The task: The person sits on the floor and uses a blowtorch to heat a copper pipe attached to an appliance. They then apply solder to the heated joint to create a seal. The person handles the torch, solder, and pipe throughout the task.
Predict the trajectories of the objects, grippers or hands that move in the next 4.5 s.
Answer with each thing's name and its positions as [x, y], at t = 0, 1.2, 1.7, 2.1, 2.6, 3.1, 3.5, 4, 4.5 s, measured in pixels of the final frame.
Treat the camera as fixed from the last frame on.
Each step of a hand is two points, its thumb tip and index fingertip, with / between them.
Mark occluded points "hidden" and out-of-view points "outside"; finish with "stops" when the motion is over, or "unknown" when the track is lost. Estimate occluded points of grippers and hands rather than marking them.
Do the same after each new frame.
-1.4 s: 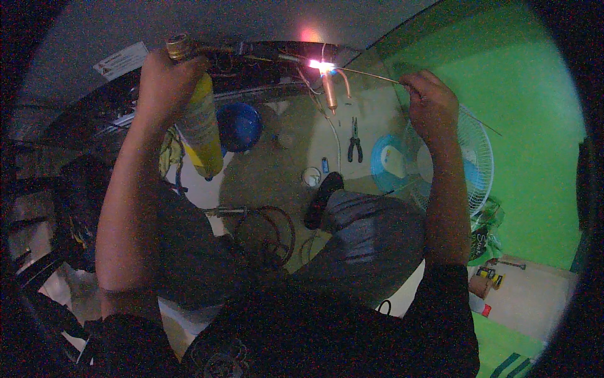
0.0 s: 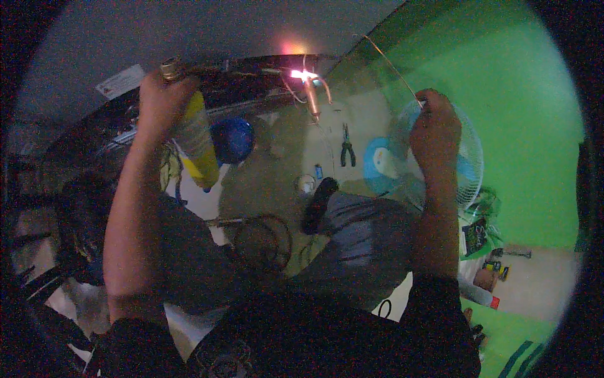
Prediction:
thin metal solder rod: [404, 81] [365, 94] [366, 95] [364, 93] [366, 88] stops
right hand: [427, 110]/[421, 98] [386, 110]/[382, 103] [384, 110]/[382, 104] [382, 109]/[381, 103] [385, 104]/[384, 98] stops

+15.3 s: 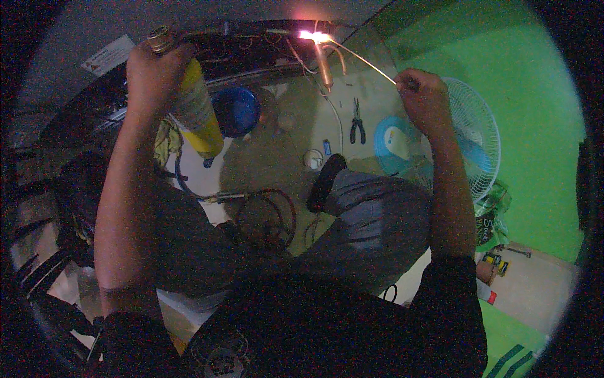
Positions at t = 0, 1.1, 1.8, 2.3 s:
thin metal solder rod: [381, 72] hidden [384, 65] [388, 57]

